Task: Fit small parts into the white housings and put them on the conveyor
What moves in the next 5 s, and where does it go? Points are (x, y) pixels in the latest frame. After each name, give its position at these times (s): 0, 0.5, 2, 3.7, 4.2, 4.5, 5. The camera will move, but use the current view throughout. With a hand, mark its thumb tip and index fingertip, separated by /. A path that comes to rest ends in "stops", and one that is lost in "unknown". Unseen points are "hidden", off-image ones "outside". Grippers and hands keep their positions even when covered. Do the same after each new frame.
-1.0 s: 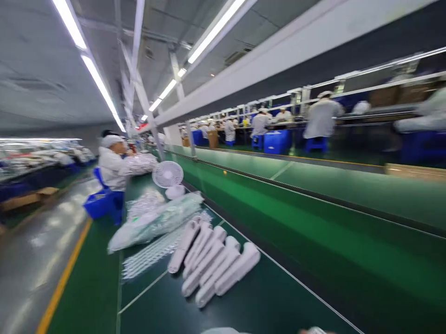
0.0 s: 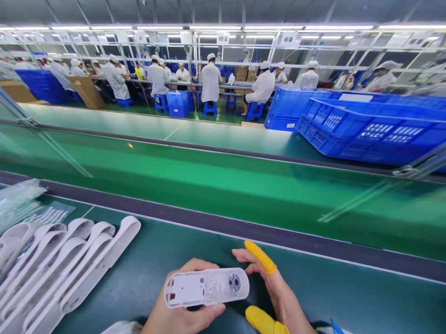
white plastic housing: (207, 288) (206, 283) (315, 228) stops
white plastic housing: (103, 264) (103, 264) (103, 264) (103, 264) (103, 264) (115, 257) (209, 330)
left hand: (222, 303)/(219, 276) (220, 297)/(216, 270) outside (140, 325)/(147, 326) (79, 281)/(92, 280) (87, 280)/(99, 278) (192, 311)/outside
right hand: (250, 306)/(245, 260) (249, 321)/(242, 258) outside unknown

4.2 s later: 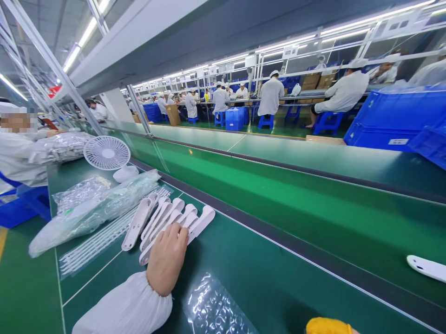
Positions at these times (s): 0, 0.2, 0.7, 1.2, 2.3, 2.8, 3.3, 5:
white plastic housing: (198, 225) (201, 228) (279, 317) (282, 332) (290, 327) (292, 324) (284, 327) (291, 327)
left hand: (184, 234)/(187, 238) (189, 235)/(192, 239) (263, 292)/(261, 311) (268, 304)/(272, 329) (273, 306)/(275, 327) (275, 314)/(272, 325) outside/(265, 320) unknown

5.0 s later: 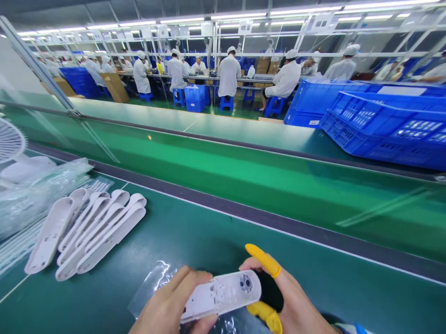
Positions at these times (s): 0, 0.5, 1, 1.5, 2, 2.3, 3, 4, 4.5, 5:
white plastic housing: (220, 295) (252, 187) (302, 200) (302, 200) (302, 200) (302, 200) (302, 200) (302, 200) (302, 200) hidden
white plastic housing: (112, 238) (112, 238) (112, 238) (112, 238) (112, 238) (112, 238) (112, 238) (112, 238) (112, 238) (142, 232)
clear plastic sheet of small parts: (157, 288) (182, 302) (215, 300) (220, 273) (222, 265) (209, 270) (195, 274) (182, 274) (186, 252) (186, 252)
right hand: (255, 301)/(246, 263) (265, 193)/(268, 185) (223, 266)/(217, 274) (234, 237)/(239, 243) (236, 240)/(239, 239) (228, 247)/(233, 246) (229, 269)/(220, 266) (217, 306)/(213, 314) (211, 324)/(234, 324) (237, 283)/(232, 290)

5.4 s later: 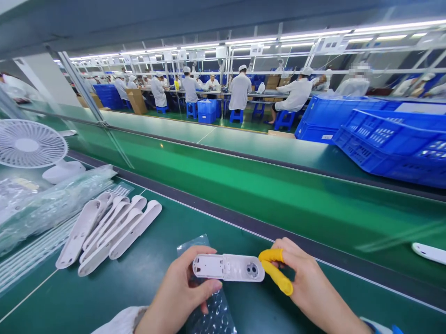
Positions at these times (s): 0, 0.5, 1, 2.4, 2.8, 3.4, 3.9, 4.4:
white plastic housing: (229, 268) (237, 282) (239, 289) (236, 279) (236, 279) (275, 202) (357, 229) (357, 229)
clear plastic sheet of small parts: (207, 302) (207, 302) (207, 302) (207, 302) (207, 302) (204, 283) (208, 279) (216, 280)
left hand: (217, 276)/(217, 255) (225, 300)/(229, 275) (228, 306)/(232, 283) (222, 295)/(228, 272) (222, 294)/(227, 273) (187, 249)/(187, 248) (194, 240)/(188, 239) (220, 264)/(220, 264)
right hand: (273, 262)/(269, 276) (276, 282)/(270, 292) (293, 293)/(276, 301) (281, 276)/(263, 261) (265, 285)/(246, 245) (287, 211)/(287, 202) (227, 279)/(225, 273) (230, 257)/(232, 265)

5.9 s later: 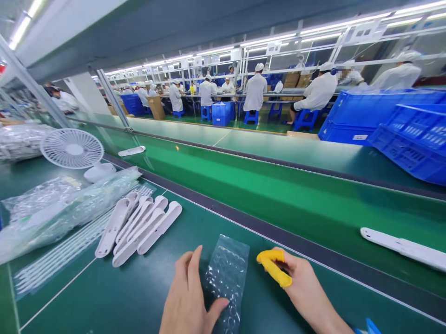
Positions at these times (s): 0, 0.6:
left hand: (215, 286)/(202, 250) (150, 235)/(141, 227)

